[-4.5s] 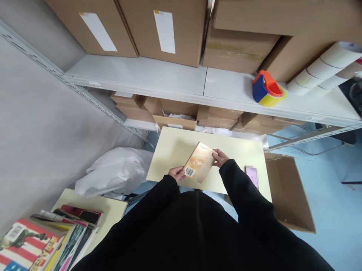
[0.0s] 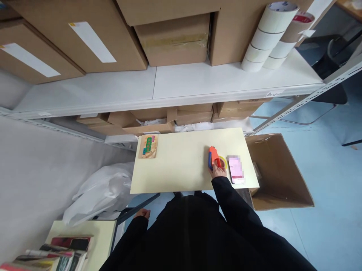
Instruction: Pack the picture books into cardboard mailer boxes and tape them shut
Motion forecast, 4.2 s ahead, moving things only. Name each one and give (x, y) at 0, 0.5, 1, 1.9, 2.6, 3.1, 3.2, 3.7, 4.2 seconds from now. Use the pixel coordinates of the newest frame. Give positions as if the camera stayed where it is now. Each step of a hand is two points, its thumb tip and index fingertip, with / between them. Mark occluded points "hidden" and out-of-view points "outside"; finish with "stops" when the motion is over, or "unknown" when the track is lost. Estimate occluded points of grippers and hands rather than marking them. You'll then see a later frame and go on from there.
white translucent foam wrapping sheet: hidden hidden hidden (66, 212) (36, 217) (33, 212) (17, 212) (13, 197) (162, 172)
right hand: (210, 169)/(212, 167) (209, 169)/(214, 160) (171, 174)/(175, 171) (81, 208)/(83, 206) (56, 200)/(52, 197) (52, 179)/(60, 178) (50, 178)/(54, 173) (94, 162)/(102, 156) (197, 169)/(200, 169)

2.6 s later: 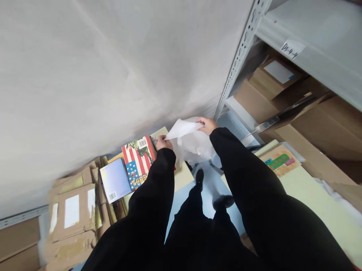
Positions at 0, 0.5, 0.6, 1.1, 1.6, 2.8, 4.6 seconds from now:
small tan picture book with green title: (279, 162) (279, 162) (279, 162) (279, 162) (279, 162) (279, 162) (290, 164)
white translucent foam wrapping sheet: (184, 129) (192, 130) (191, 122) (291, 162) (302, 231) (307, 235) (305, 217)
left hand: (166, 141)/(166, 137) (163, 133)/(165, 128) (154, 129)/(156, 122) (193, 113)/(191, 106) unknown
right hand: (197, 129)/(196, 123) (215, 115)/(214, 116) (218, 114)/(219, 110) (337, 190)/(334, 183) outside (285, 241)/(310, 248) (294, 178)/(292, 173)

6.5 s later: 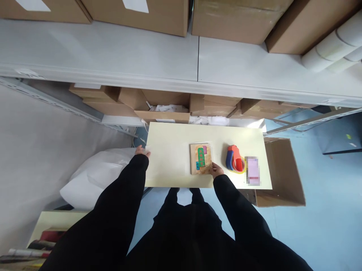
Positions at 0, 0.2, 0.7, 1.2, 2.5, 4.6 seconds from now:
small tan picture book with green title: (201, 159) (201, 159) (201, 158) (210, 162) (193, 164) (205, 153)
white translucent foam wrapping sheet: (180, 160) (183, 160) (184, 164) (193, 164) (183, 167) (197, 157)
left hand: (149, 152)/(141, 145) (166, 159)/(163, 151) (195, 188)/(195, 173) (192, 188)/(192, 173) (161, 192)/(165, 177) (179, 182)/(182, 171)
right hand: (209, 169)/(209, 163) (211, 170)/(214, 163) (208, 168)/(211, 165) (220, 172)/(222, 171) (186, 178)/(185, 171) (212, 165)/(214, 157)

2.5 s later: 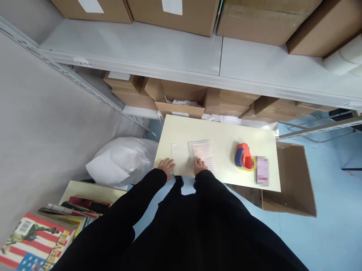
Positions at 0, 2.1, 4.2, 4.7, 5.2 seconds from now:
small tan picture book with green title: (203, 156) (215, 147) (177, 125) stops
white translucent foam wrapping sheet: (194, 157) (208, 149) (177, 125) stops
left hand: (171, 178)/(175, 165) (188, 171)/(192, 161) (165, 132)/(164, 127) unknown
right hand: (195, 168)/(194, 162) (221, 159)/(224, 152) (188, 130)/(193, 123) (189, 131)/(192, 126) (203, 133)/(203, 128)

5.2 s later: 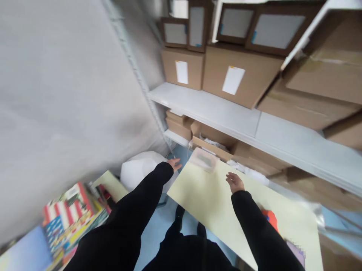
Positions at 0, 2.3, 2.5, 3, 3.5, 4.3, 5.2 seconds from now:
cardboard mailer box with white label: hidden outside outside outside outside (224, 206) (230, 200)
left hand: (182, 164)/(181, 160) outside outside unknown
right hand: (226, 178)/(228, 174) outside outside outside outside/(149, 264) (266, 241)/(262, 238) (257, 233)/(258, 216)

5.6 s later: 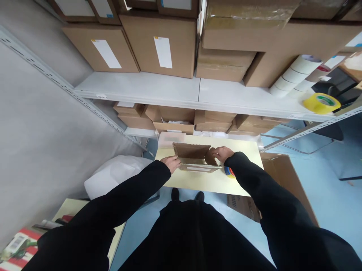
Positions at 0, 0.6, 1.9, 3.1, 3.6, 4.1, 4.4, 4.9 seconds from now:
right hand: (214, 156)/(213, 158) (217, 171)/(211, 153) (212, 172)/(210, 159) (214, 165)/(219, 147) (214, 163)/(212, 153) (211, 160)/(213, 152) (211, 158)/(212, 152) (213, 168)/(213, 155)

